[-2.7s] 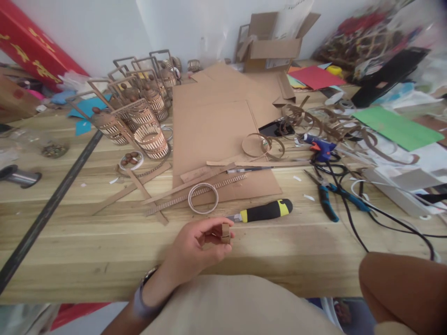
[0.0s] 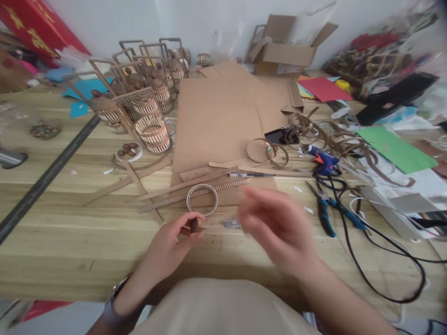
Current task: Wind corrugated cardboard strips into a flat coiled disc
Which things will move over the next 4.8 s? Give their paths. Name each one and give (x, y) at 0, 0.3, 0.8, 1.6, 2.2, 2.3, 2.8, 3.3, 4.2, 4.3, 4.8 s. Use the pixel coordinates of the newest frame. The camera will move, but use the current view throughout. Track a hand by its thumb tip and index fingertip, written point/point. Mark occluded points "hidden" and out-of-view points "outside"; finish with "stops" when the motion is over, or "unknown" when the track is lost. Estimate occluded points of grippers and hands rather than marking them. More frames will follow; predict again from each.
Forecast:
coiled corrugated cardboard disc: (194, 225) (186, 224) (207, 246) (216, 233) (221, 233) (224, 236) (221, 220) (218, 219) (220, 221) stops
white tape roll: (203, 200) (201, 200) (211, 211) (206, 202) (207, 203) (210, 205) (211, 192) (205, 195) stops
small piece of white tape: hidden hidden hidden hidden hidden hidden (265, 183) (235, 214) (229, 215) stops
left hand: (202, 231)/(204, 221) (187, 228)/(194, 219) (210, 255)/(215, 248) (213, 239)/(220, 230) (217, 237)/(226, 229) (221, 238)/(230, 228) (216, 222)/(224, 216) (226, 223)/(228, 211) (227, 225)/(229, 211) stops
right hand: (235, 206)/(225, 209) (216, 210)/(208, 210) (230, 204)/(219, 199) (245, 208)/(235, 205) (233, 211)/(226, 213) (235, 211)/(229, 215) (262, 184)/(262, 186) (239, 213)/(236, 212) (232, 211)/(232, 217) (232, 211)/(232, 217) (228, 216)/(229, 215)

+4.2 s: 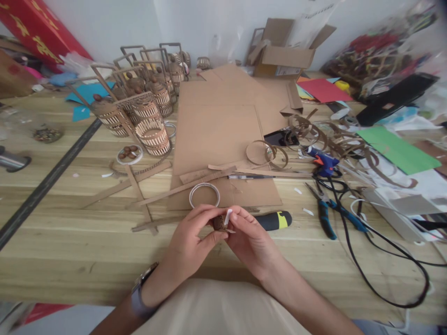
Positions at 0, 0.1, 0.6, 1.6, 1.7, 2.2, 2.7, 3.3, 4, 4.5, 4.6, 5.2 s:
coiled corrugated cardboard disc: (219, 223) (219, 223) (220, 225) (216, 229) (217, 231) (218, 231) (220, 224) (220, 225) (222, 235) (217, 222) (217, 222) (218, 226)
small piece of white tape: (228, 218) (228, 218) (226, 217) (220, 221) (221, 224) (224, 229) hidden hidden hidden (221, 214) stops
left hand: (226, 227)/(228, 213) (226, 228)/(228, 214) (225, 230)/(228, 216) (215, 235)/(208, 232) (214, 236)/(207, 234) (211, 232)/(211, 244) (221, 231)/(226, 215) (219, 224)/(215, 223) (218, 231)/(220, 215) (216, 220)/(213, 211) (215, 220)/(213, 212) (217, 224)/(217, 216)
right hand: (230, 214)/(231, 220) (230, 214)/(231, 219) (226, 218)/(228, 218) (221, 225)/(222, 205) (223, 226)/(222, 216) (221, 234)/(214, 223) (224, 220)/(217, 215) (224, 224)/(218, 217) (219, 240)/(206, 233) (232, 222)/(225, 225) (231, 221)/(225, 226) (234, 223)/(228, 231)

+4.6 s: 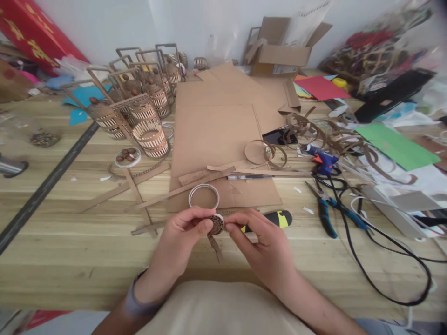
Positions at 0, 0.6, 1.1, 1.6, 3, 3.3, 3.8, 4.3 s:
coiled corrugated cardboard disc: (216, 224) (218, 228) (216, 227) (217, 229) (224, 240) (218, 230) (215, 219) (218, 227)
small piece of white tape: (219, 217) (220, 220) (219, 219) (221, 221) (299, 191) stops
left hand: (214, 222)/(212, 214) (217, 225)/(216, 218) (217, 226)/(213, 216) (220, 227)/(214, 216) (223, 234)/(217, 222) (220, 226)/(213, 214) (215, 215)/(209, 205) (217, 223)/(213, 210)
right hand: (230, 222)/(225, 228) (234, 224)/(227, 233) (231, 224)/(225, 231) (236, 226)/(226, 232) (310, 190)/(302, 189) (323, 193)/(311, 193) (226, 251)/(220, 253) (238, 256)/(231, 261)

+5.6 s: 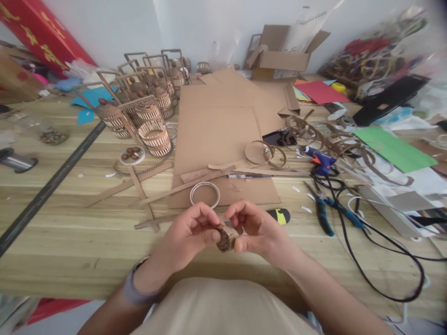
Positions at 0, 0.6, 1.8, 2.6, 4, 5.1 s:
coiled corrugated cardboard disc: (226, 239) (219, 225) (193, 236) (189, 230) (210, 211) (231, 246)
long corrugated cardboard strip: (176, 217) (176, 217) (196, 214) (230, 209) hidden (229, 210)
short plain cardboard strip: (144, 197) (144, 197) (144, 197) (144, 197) (252, 193) (249, 197)
left hand: (225, 233)/(216, 228) (220, 229)/(221, 225) (204, 246)/(206, 234) (195, 236)/(196, 225) (212, 220)/(210, 205) (239, 269)/(234, 235)
right hand: (235, 253)/(227, 220) (216, 225)/(224, 230) (226, 208)/(226, 208) (276, 208)/(276, 210) (252, 209)/(234, 205) (237, 209)/(230, 201)

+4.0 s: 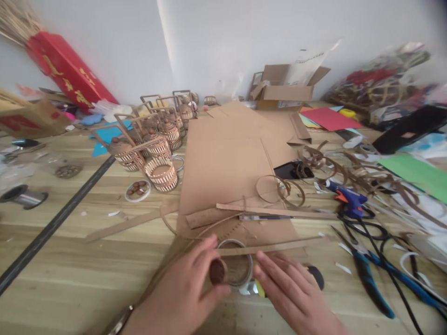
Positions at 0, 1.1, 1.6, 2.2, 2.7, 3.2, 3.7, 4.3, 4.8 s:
coiled corrugated cardboard disc: (218, 272) outside outside (221, 321) (220, 280) (222, 292) (221, 298) (222, 294) (222, 295)
long corrugated cardboard strip: hidden (245, 297) (285, 319) outside outside outside (301, 331) outside (289, 318)
left hand: (221, 287)/(219, 262) outside/(252, 323) outside/(246, 317) outside/(235, 307) (217, 289)/(232, 277) (219, 299)/(231, 299) (224, 289)/(237, 290) (215, 284)/(232, 270) (222, 300)/(216, 272)
right hand: (273, 279)/(248, 269) (253, 279)/(244, 268) (246, 286)/(241, 279) (247, 279)/(237, 270) (251, 291)/(235, 279) (230, 303)/(220, 285) (226, 300)/(223, 297) (231, 303)/(222, 291) (233, 307)/(221, 291)

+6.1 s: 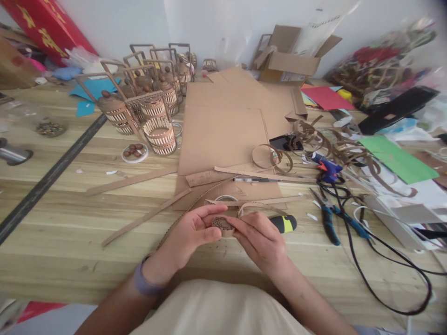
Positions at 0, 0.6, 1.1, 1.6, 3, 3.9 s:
coiled corrugated cardboard disc: (222, 225) (221, 224) (221, 222) (224, 229) (218, 226) (212, 221)
white tape roll: (226, 207) (226, 207) (226, 207) (226, 207) (226, 207) (239, 194)
long corrugated cardboard strip: (251, 203) (249, 197) (258, 198) (247, 189) (282, 261) (217, 276)
left hand: (225, 233)/(226, 208) (226, 231)/(224, 206) (228, 231)/(221, 205) (230, 240)/(230, 214) (221, 234)/(227, 216) (212, 229)/(221, 216)
right hand: (236, 226)/(225, 217) (234, 227)/(222, 216) (237, 229)/(225, 223) (238, 233)/(220, 222) (225, 231)/(223, 223) (242, 211)/(241, 211)

